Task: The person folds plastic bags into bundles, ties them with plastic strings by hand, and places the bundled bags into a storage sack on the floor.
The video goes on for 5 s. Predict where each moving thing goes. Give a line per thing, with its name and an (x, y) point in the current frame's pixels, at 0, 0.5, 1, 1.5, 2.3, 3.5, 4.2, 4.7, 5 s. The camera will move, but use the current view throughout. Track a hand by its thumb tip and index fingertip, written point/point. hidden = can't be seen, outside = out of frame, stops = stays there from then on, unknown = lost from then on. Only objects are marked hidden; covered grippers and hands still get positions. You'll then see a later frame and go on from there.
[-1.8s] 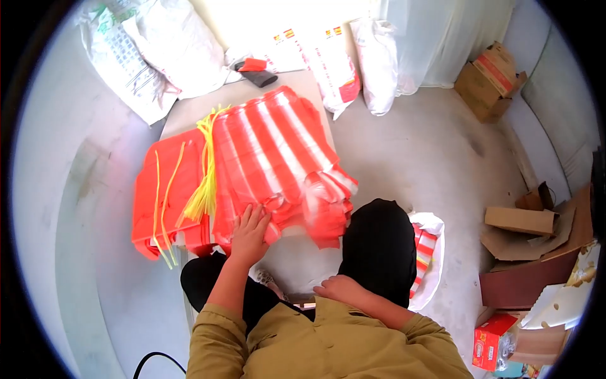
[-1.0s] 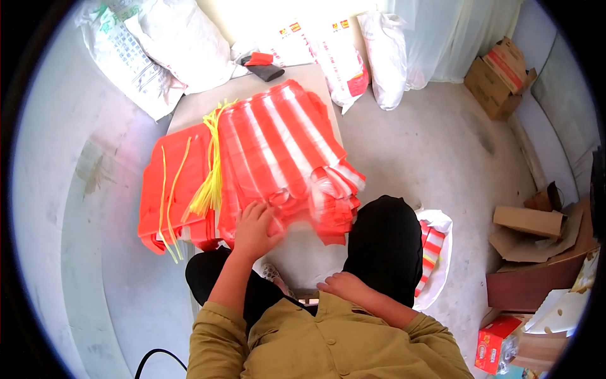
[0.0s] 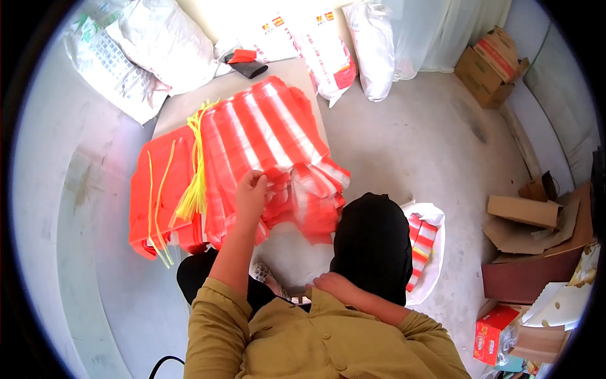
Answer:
red and white striped plastic bag bundle: (267, 141) (266, 138) (264, 147) (264, 148) (257, 144) (253, 144) (254, 146) (257, 157) (260, 156)
left hand: (265, 176)/(267, 177) (244, 167)/(247, 168) (257, 193)/(258, 192) (262, 199)/(263, 196) (211, 176)/(209, 172) (220, 185)/(215, 172) (234, 195)/(220, 179) (225, 215)/(218, 196) (232, 217)/(223, 194)
right hand: (317, 292)/(308, 285) (318, 291)/(310, 285) (319, 289)/(315, 284) (304, 251)/(292, 233) (281, 182)/(273, 171) (280, 168)/(274, 156) (276, 174)/(271, 167) (278, 212)/(274, 207) (279, 213)/(274, 207)

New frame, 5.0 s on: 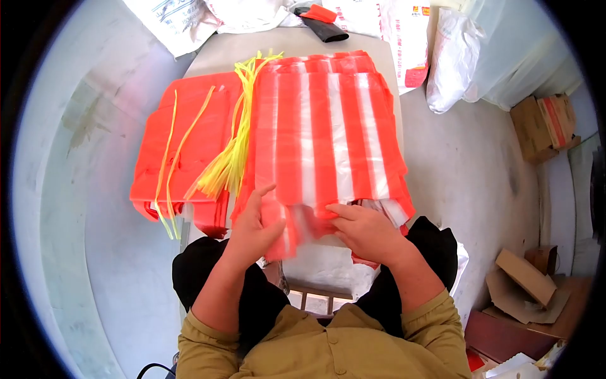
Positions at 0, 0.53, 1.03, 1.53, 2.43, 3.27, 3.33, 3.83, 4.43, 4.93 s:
left hand: (282, 223)/(274, 186) (310, 188)/(306, 165) (309, 188)/(322, 174) (322, 198)/(324, 185) (321, 189)/(325, 182) (320, 210)/(322, 203) (320, 210)/(323, 203) (318, 210)/(330, 203) (323, 184)/(321, 178) (322, 195)/(323, 176)
right hand: (342, 233)/(337, 224) (343, 235)/(333, 223) (339, 222)/(331, 213) (350, 202)/(345, 188) (401, 204)/(386, 194) (348, 181)/(340, 168) (344, 181)/(338, 169) (336, 185)/(336, 169) (349, 185)/(343, 172) (342, 198)/(334, 181)

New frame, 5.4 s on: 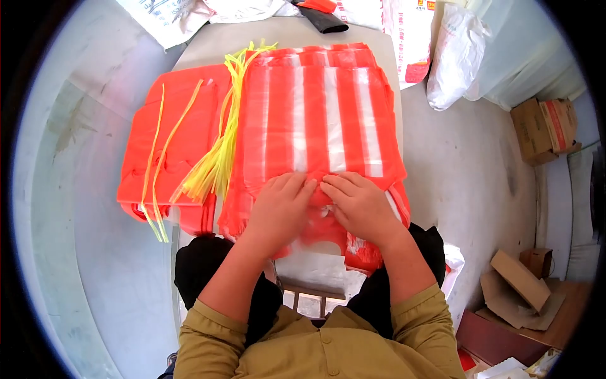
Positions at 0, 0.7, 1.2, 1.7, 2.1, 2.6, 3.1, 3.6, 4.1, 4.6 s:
red and white striped plastic bag bundle: (317, 133) (317, 130) (310, 155) (311, 153) (314, 154) (316, 157) (321, 156) (319, 155) (320, 172) (320, 170)
left hand: (301, 203)/(312, 180) (288, 194)/(299, 174) (270, 200)/(262, 197) (262, 185)/(255, 187) (258, 185)/(244, 176) (251, 194)/(241, 179) (259, 220)/(260, 187) (243, 203)/(251, 183) (251, 170)/(247, 176) (252, 168)/(242, 162)
right hand: (337, 203)/(325, 184) (344, 196)/(332, 180) (344, 190)/(348, 187) (369, 173)/(369, 155) (385, 178)/(383, 174) (390, 178)/(384, 178) (381, 202)/(382, 182) (391, 193)/(385, 182) (394, 174)/(394, 172) (391, 161)/(397, 155)

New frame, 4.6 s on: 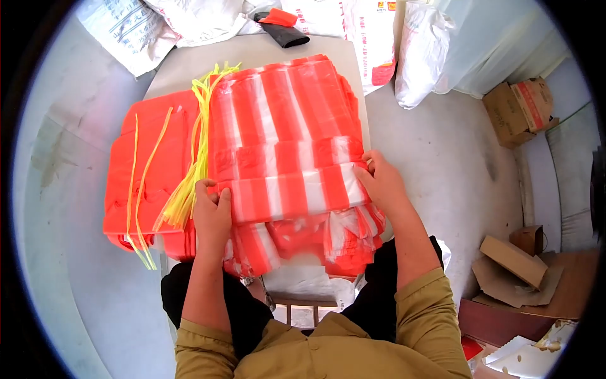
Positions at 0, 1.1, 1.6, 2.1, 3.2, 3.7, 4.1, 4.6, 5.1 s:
red and white striped plastic bag bundle: (289, 186) (287, 185) (288, 183) (288, 188) (310, 175) (304, 189) (304, 188) stops
left hand: (224, 191)/(215, 186) (243, 220)/(243, 190) (235, 220)/(242, 194) (228, 196)/(213, 178) (256, 209)/(255, 190) (300, 225)/(295, 205) (302, 227)/(292, 205) (300, 235)/(276, 196) (302, 238)/(300, 205)
right hand: (358, 169)/(364, 162) (339, 207)/(322, 174) (354, 196)/(339, 176) (359, 161)/(362, 141) (368, 152)/(372, 134) (321, 171)/(323, 148) (308, 185)/(311, 149) (290, 185)/(282, 160) (314, 163)/(333, 130)

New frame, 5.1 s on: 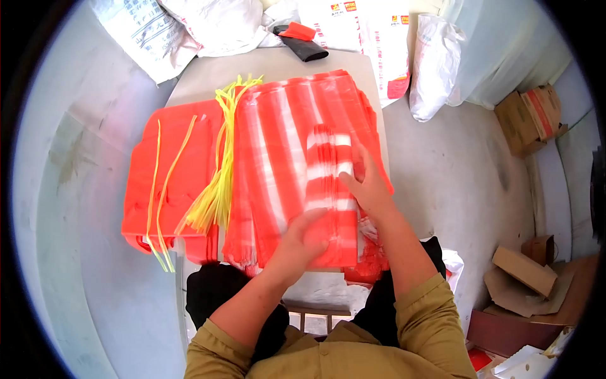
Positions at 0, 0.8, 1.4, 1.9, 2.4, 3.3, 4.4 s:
red and white striped plastic bag bundle: (331, 194) (334, 196) (337, 197) (343, 198) (330, 201) (312, 207) (316, 206)
yellow plastic string: hidden hidden (209, 174) (230, 168) (236, 189) (281, 201) (319, 209)
left hand: (325, 244)/(323, 213) (205, 207)/(200, 191) (178, 215)/(176, 214) (302, 231)/(304, 227) (306, 216)/(308, 205) (311, 221)/(296, 200) (316, 220)/(291, 199)
right hand: (339, 173)/(355, 142) (334, 198)/(346, 152) (337, 196)/(351, 154) (343, 181)/(353, 158) (330, 193)/(349, 154) (378, 194)/(378, 190) (352, 179)/(352, 177)

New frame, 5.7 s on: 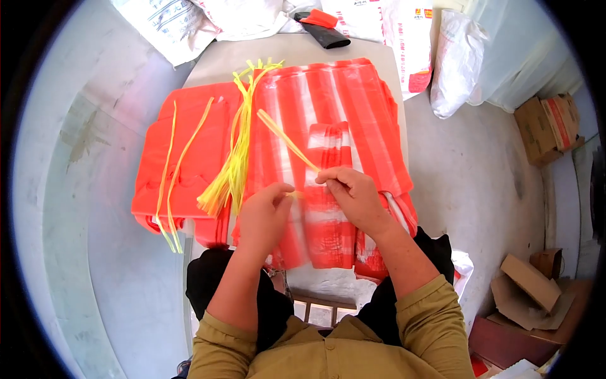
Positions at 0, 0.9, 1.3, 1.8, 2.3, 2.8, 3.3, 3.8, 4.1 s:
yellow plastic string: (328, 185) (323, 189) (327, 192) (333, 192) (329, 188) (328, 191) (325, 194) (330, 185) (340, 192)
left hand: (285, 202)/(290, 191) (318, 196)/(321, 176) (321, 191)/(316, 191) (326, 193)/(326, 188) (317, 188)/(317, 184) (307, 189)/(301, 186) (314, 192)/(307, 189) (326, 197)/(318, 182) (333, 199)/(337, 181)
right hand: (331, 182)/(322, 176) (330, 192)/(326, 184) (338, 198)/(337, 187) (340, 197)/(337, 189) (348, 188)/(343, 176) (358, 189)/(360, 189) (336, 187)/(344, 201) (334, 194)/(339, 194) (336, 194)/(335, 190)

